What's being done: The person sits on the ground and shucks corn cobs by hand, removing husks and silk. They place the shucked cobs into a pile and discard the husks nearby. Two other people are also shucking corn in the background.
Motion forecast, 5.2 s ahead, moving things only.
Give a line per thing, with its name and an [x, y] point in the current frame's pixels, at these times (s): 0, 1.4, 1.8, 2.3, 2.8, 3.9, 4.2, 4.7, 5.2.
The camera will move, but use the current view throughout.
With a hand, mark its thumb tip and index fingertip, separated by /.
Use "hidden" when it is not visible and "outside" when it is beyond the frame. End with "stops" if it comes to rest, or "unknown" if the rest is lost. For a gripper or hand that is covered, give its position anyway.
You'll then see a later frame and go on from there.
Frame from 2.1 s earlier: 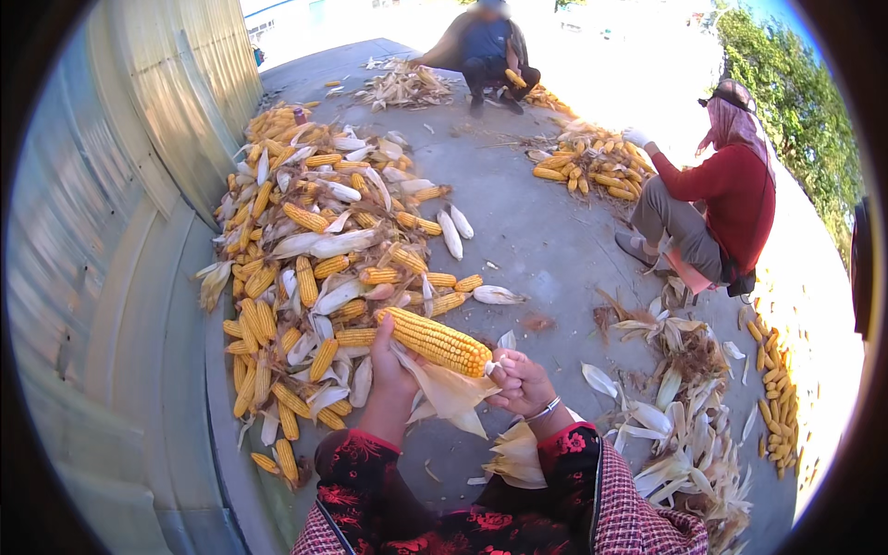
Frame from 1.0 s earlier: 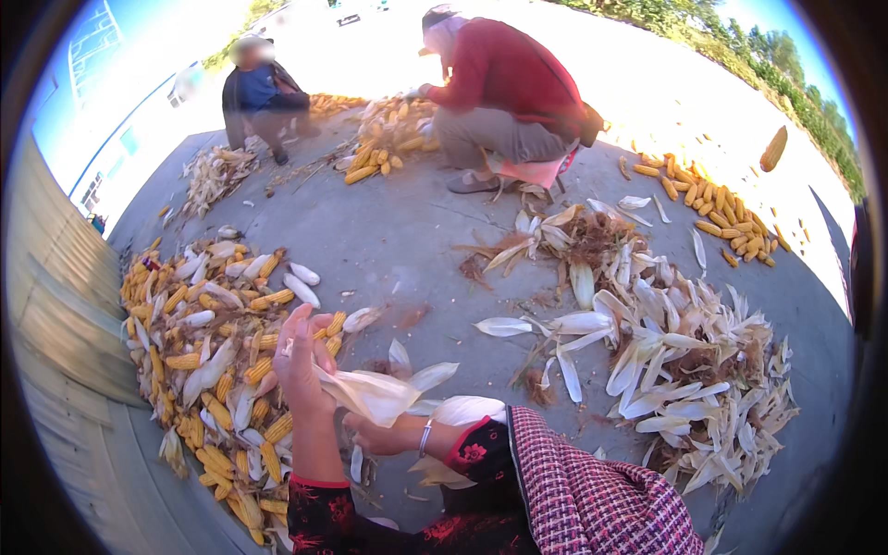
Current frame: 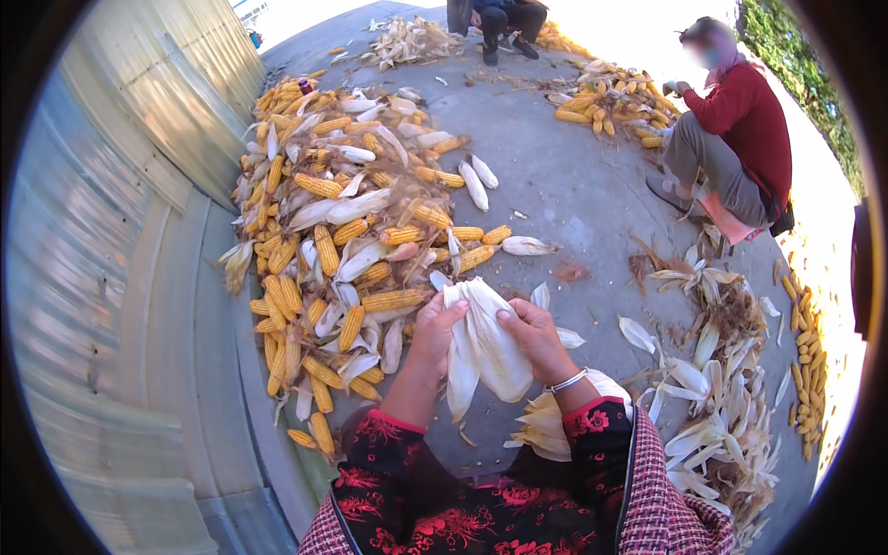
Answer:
pale corn husk: [479, 340] [482, 371] [479, 356] [451, 388] [394, 389] [470, 448] [471, 446] hidden hidden
broad white husk leaf: hidden hidden hidden hidden [492, 301] [580, 322] [674, 364] [698, 395] [585, 424]
stack of flattened husks: [551, 419] [551, 419] [551, 419] [551, 419] [551, 419] [568, 403] [580, 425] [592, 433] [562, 423]
left hand: [465, 303]/[467, 285] [483, 319]/[480, 317] [471, 321]/[470, 310] [477, 346]/[478, 342] [417, 315]/[423, 308] [545, 457]/[580, 435] [549, 451]/[574, 434] [559, 414]/[583, 395] [524, 420]/[533, 401]
right hand: [500, 314]/[493, 318] [497, 319]/[494, 324] [503, 311]/[502, 311] [480, 341]/[478, 344] [561, 275]/[555, 280] [682, 310]/[665, 308] [753, 367]/[748, 353] [761, 403]/[759, 385] [666, 414]/[656, 417]

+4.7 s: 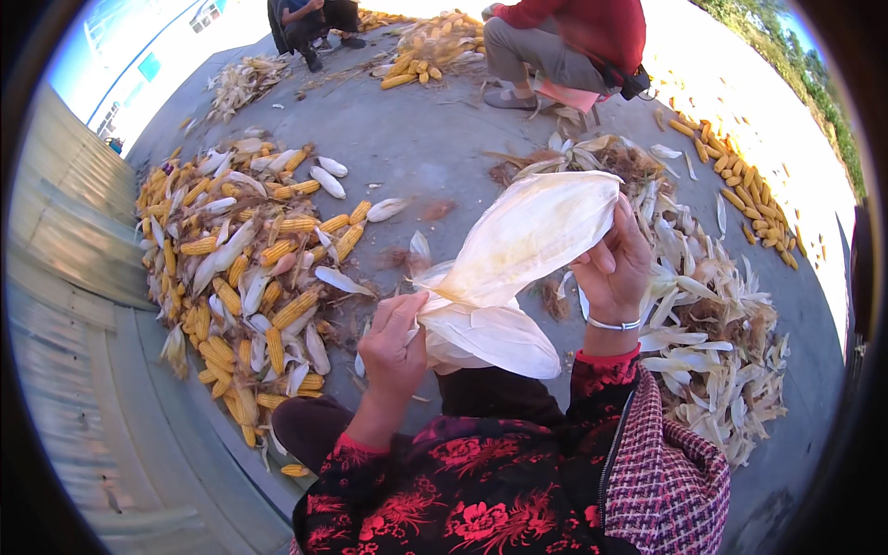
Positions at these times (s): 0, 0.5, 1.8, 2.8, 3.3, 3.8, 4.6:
broad white husk leaf: [530, 236] [457, 323] [455, 302] stops
white husk leaf: hidden hidden [451, 378] [437, 363] [444, 371] [478, 353] [484, 361]
stack of flattened husks: [479, 330] [458, 336] [455, 317] stops
left hand: [415, 322]/[421, 294] [414, 348]/[409, 327] [359, 304]/[360, 280] [418, 345]/[408, 321] [409, 384]/[411, 368] [440, 345]/[431, 334] [440, 362]/[426, 338]
right hand: [625, 208]/[605, 191] [530, 275]/[522, 283] [484, 337]/[488, 345] [489, 323]/[477, 328] [491, 363]/[470, 348] [518, 366]/[512, 373] [533, 352]/[539, 343]

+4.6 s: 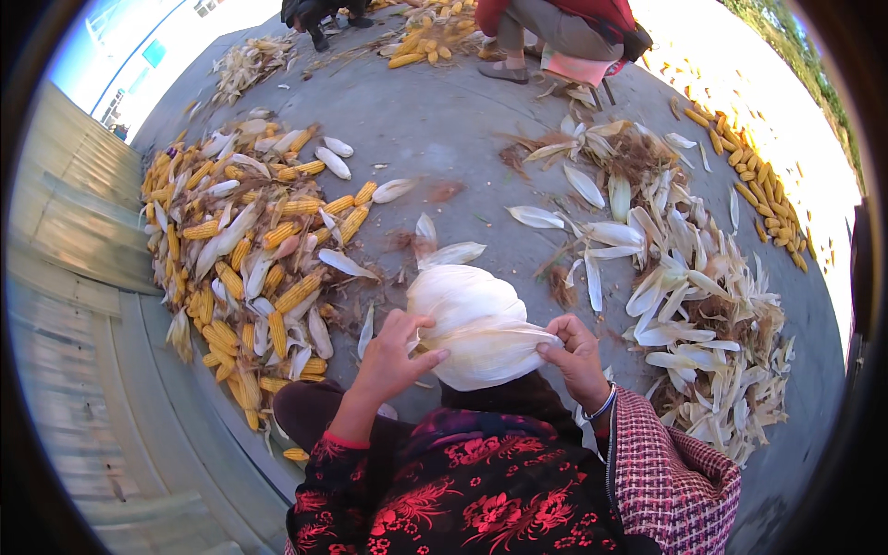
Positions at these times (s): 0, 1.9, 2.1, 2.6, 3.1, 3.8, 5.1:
pale corn husk: hidden hidden [361, 411] [377, 387] [391, 367] [393, 367] [339, 304]
white husk leaf: [488, 354] [482, 337] [455, 338] [455, 309] [476, 305] [477, 305] hidden
stack of flattened husks: [466, 312] [466, 312] [466, 312] [441, 314] [451, 309] [451, 309] [440, 327]
left hand: [443, 353]/[429, 327] [434, 371]/[433, 357] [398, 365]/[399, 350] [459, 321]/[458, 301] [477, 326]/[468, 287] [482, 328]/[474, 285] [300, 240]/[315, 223]
right hand: [539, 346]/[546, 337] [533, 327]/[529, 300] [514, 316]/[509, 291] [484, 287]/[486, 270] [520, 269]/[520, 267] [517, 290]/[522, 274] [333, 260]/[333, 260]

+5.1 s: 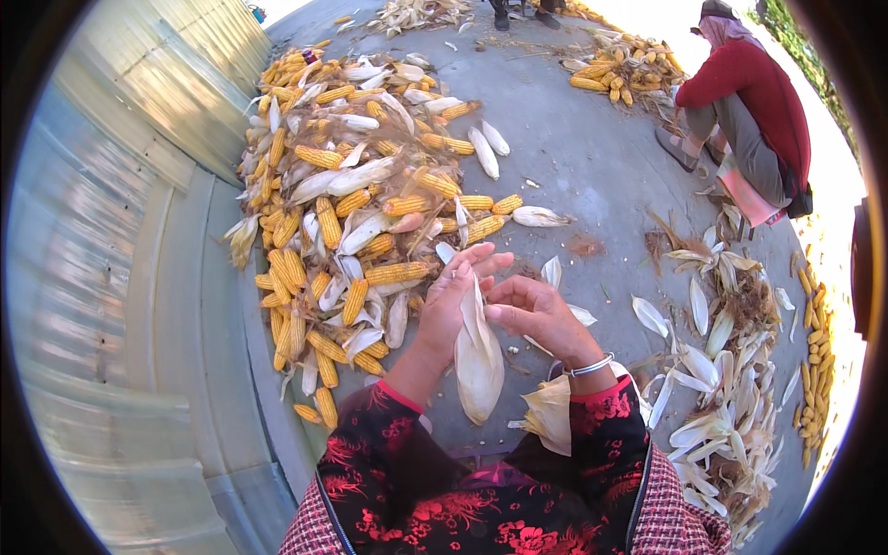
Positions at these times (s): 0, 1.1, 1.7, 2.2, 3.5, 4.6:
pale corn husk: [477, 354] [451, 332] [428, 325] [452, 332] [547, 288] [614, 447]
stack of flattened husks: [555, 412] [555, 412] [555, 412] [555, 412] [558, 385] [569, 401]
left hand: [466, 262]/[486, 246] [463, 298]/[461, 294] [440, 287]/[440, 281] [470, 302]/[474, 303] [564, 433]/[569, 418] [536, 461]/[557, 438]
right hand: [496, 307]/[490, 301] [493, 302]/[486, 296] [497, 295]/[492, 296] [511, 279]/[506, 272] [640, 241]/[630, 216] [639, 411]/[644, 400]

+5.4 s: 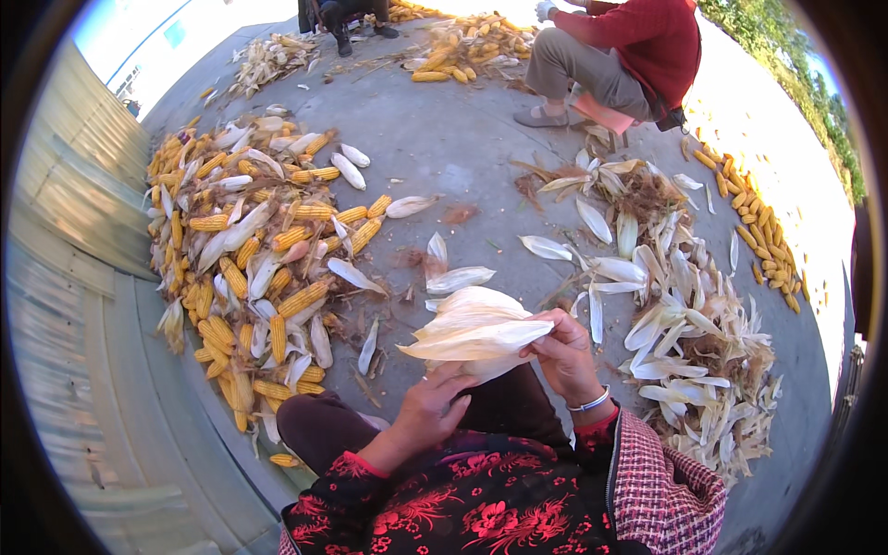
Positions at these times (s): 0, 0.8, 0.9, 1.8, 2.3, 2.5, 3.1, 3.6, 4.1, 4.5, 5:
left hand: [467, 402]/[475, 381] [475, 517]/[513, 479] outside/[573, 542] [488, 490]/[516, 454] [461, 420]/[496, 405] [418, 306]/[441, 307] [370, 314]/[429, 325] [316, 361]/[397, 396] [397, 355]/[421, 324] [406, 341]/[421, 339] [388, 305]/[418, 309]
right hand: [537, 336]/[536, 325] [669, 264]/[680, 249] [630, 218]/[633, 187] [367, 232]/[370, 218] [371, 229]/[373, 215] [376, 228]/[375, 214] stops

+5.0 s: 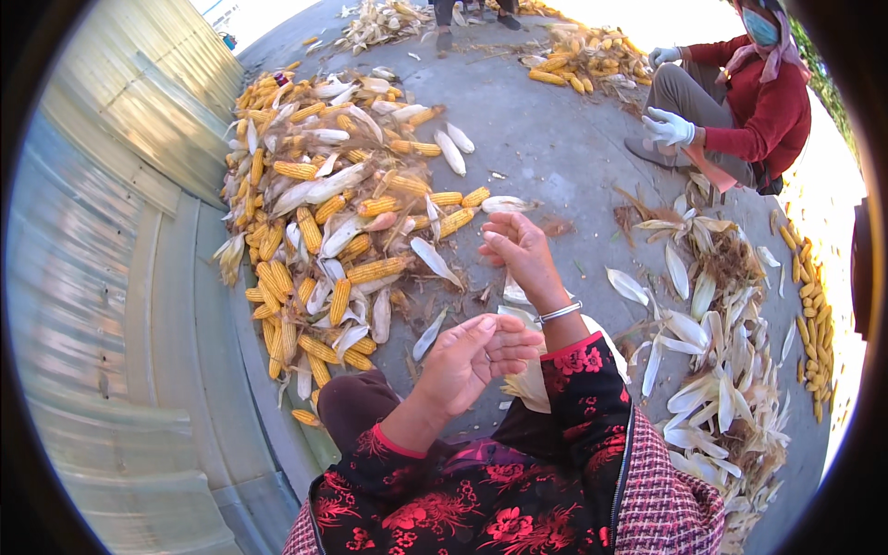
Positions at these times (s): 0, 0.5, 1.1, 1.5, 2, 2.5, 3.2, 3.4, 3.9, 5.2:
yellow corn cob: [322, 410] [322, 410] [322, 410] [322, 410] [322, 410] [330, 406] [357, 379] stops
loose husk scraps: hidden hidden [349, 343] [349, 343] [349, 343] [349, 343] [349, 343] [345, 341] [390, 327] [580, 279]
left hand: [486, 319]/[514, 331] [735, 542]/[747, 540] [429, 356]/[420, 369] [336, 378]/[342, 384] [322, 395]/[310, 394] [349, 415]/[337, 421] [384, 343]/[378, 319] [378, 342]/[373, 343] [417, 342]/[419, 347] [583, 312]/[595, 292]
right hand: [490, 234]/[490, 218] [490, 235]/[492, 221] [499, 235]/[497, 221] [503, 232]/[503, 220] [497, 232]/[501, 220] [493, 240]/[495, 228] [484, 258]/[483, 239] [484, 257]/[483, 240] [481, 266]/[481, 244] [493, 328]/[489, 308]

